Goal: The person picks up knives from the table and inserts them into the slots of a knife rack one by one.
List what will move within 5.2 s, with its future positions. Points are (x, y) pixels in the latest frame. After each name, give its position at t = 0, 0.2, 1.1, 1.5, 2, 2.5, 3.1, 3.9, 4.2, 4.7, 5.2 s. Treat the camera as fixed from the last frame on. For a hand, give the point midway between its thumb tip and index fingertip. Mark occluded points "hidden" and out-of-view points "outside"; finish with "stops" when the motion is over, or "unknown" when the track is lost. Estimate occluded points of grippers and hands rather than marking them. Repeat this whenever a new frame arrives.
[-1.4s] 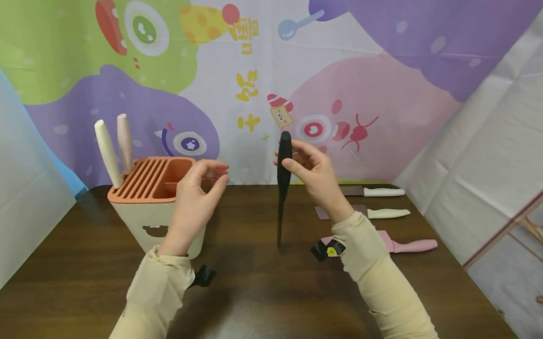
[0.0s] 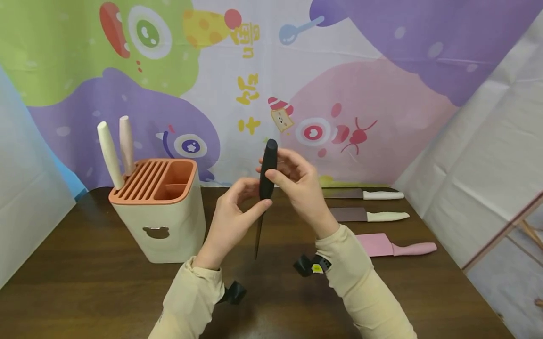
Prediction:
black kitchen knife: (266, 193) (267, 194) (253, 190) (250, 190) (242, 187) (241, 188) (232, 184) (225, 180) (219, 176) (207, 174) (196, 173)
left hand: (267, 191) (268, 193) (255, 189) (251, 188) (243, 185) (242, 184) (233, 182) (226, 177) (221, 174) (210, 172) (200, 169)
right hand: (265, 162) (267, 164) (278, 186) (284, 190) (294, 186) (310, 181) (314, 180) (332, 189) (341, 195) (359, 211) (367, 229)

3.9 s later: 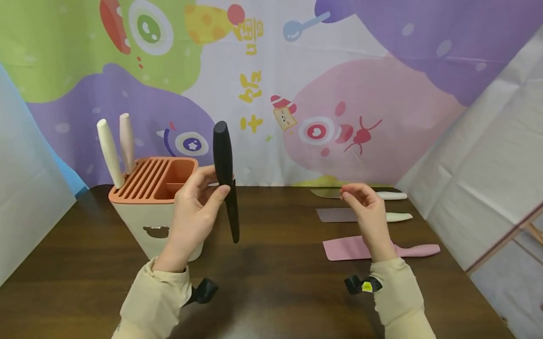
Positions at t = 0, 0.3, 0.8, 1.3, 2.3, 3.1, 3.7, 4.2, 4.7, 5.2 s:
black kitchen knife: (227, 180) (221, 176) (209, 174) (197, 173) (169, 159) (154, 150) (128, 141) (101, 141) (78, 138) (56, 135)
pink cleaver: (367, 248) (367, 248) (367, 248) (367, 248) (367, 248) (367, 248) (385, 247) (386, 253) stops
left hand: (228, 177) (223, 174) (212, 172) (202, 169) (173, 155) (155, 145) (129, 134) (96, 131) unknown
right hand: (336, 190) (344, 196) (363, 212) (370, 230) (390, 244) (403, 249) (409, 248) (418, 256) (418, 261) (418, 262)

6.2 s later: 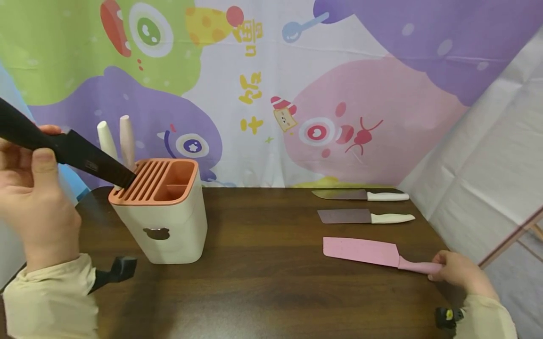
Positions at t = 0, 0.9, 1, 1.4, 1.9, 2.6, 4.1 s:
black kitchen knife: (56, 145) (89, 161) (92, 163) (106, 172) (113, 178) (117, 181) (118, 181)
pink cleaver: (386, 254) (389, 250) (389, 250) (391, 248) (394, 242) (392, 238) (387, 216)
left hand: (53, 135) (90, 152) (92, 155) (110, 162) (117, 169) (122, 172) (117, 176)
right hand: (421, 265) (424, 259) (425, 257) (427, 254) (430, 244) (425, 237) (411, 195)

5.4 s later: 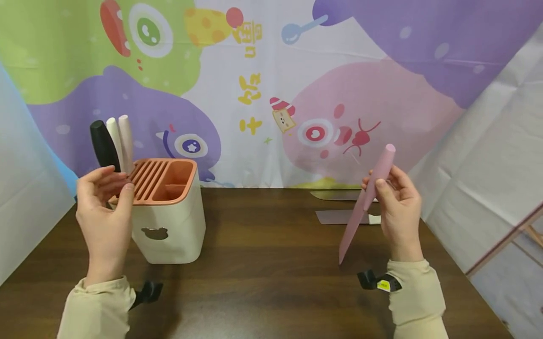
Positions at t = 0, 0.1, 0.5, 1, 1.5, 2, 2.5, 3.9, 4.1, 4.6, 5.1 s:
pink cleaver: (365, 201) (364, 200) (354, 202) (339, 201) (318, 202) (300, 207) (285, 213) (270, 223) (270, 225) (265, 222) (264, 216)
left hand: (128, 173) (135, 173) (165, 179) (190, 181) (213, 183) (240, 186) (266, 191) (275, 199) (276, 199) (271, 195) (265, 193)
right hand: (371, 171) (369, 172) (358, 174) (340, 172) (319, 175) (303, 178) (285, 183) (275, 191) (277, 189) (280, 188) (282, 187)

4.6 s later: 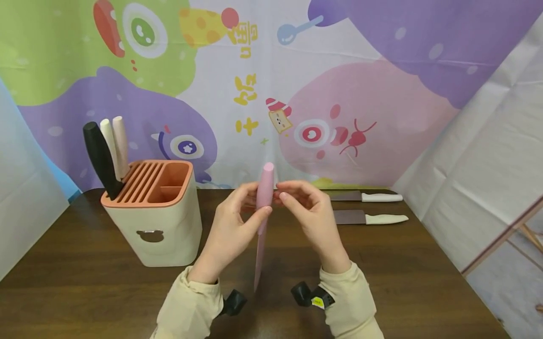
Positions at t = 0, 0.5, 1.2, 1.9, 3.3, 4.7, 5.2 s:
pink cleaver: (262, 223) (260, 217) (248, 202) (234, 196) (180, 175) (111, 157) (76, 154)
left hand: (267, 197) (262, 194) (242, 185) (228, 178) (163, 155) (65, 142) (24, 142)
right hand: (276, 189) (279, 188) (276, 189) (298, 185) (351, 205) (367, 219) (368, 224)

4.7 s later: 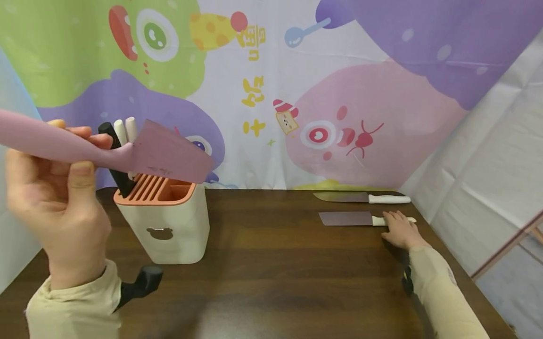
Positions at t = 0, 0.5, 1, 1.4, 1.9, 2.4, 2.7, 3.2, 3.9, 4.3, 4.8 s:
pink cleaver: (126, 156) (93, 153) (81, 152) (81, 151) (83, 154) (84, 156) (88, 156) (102, 159) (112, 163) (118, 167) (125, 170)
white-handled square-tipped knife: (367, 218) (368, 224) (371, 225) (373, 226) (373, 226) (373, 227) (373, 227) (376, 226) stops
left hand: (84, 142) (46, 142) (43, 140) (46, 138) (53, 141) (55, 140) (61, 135) (88, 137) (104, 144) (112, 150) (121, 155)
right hand: (374, 221) (375, 226) (383, 229) (387, 230) (388, 230) (387, 231) (386, 232) (392, 232) (396, 229) stops

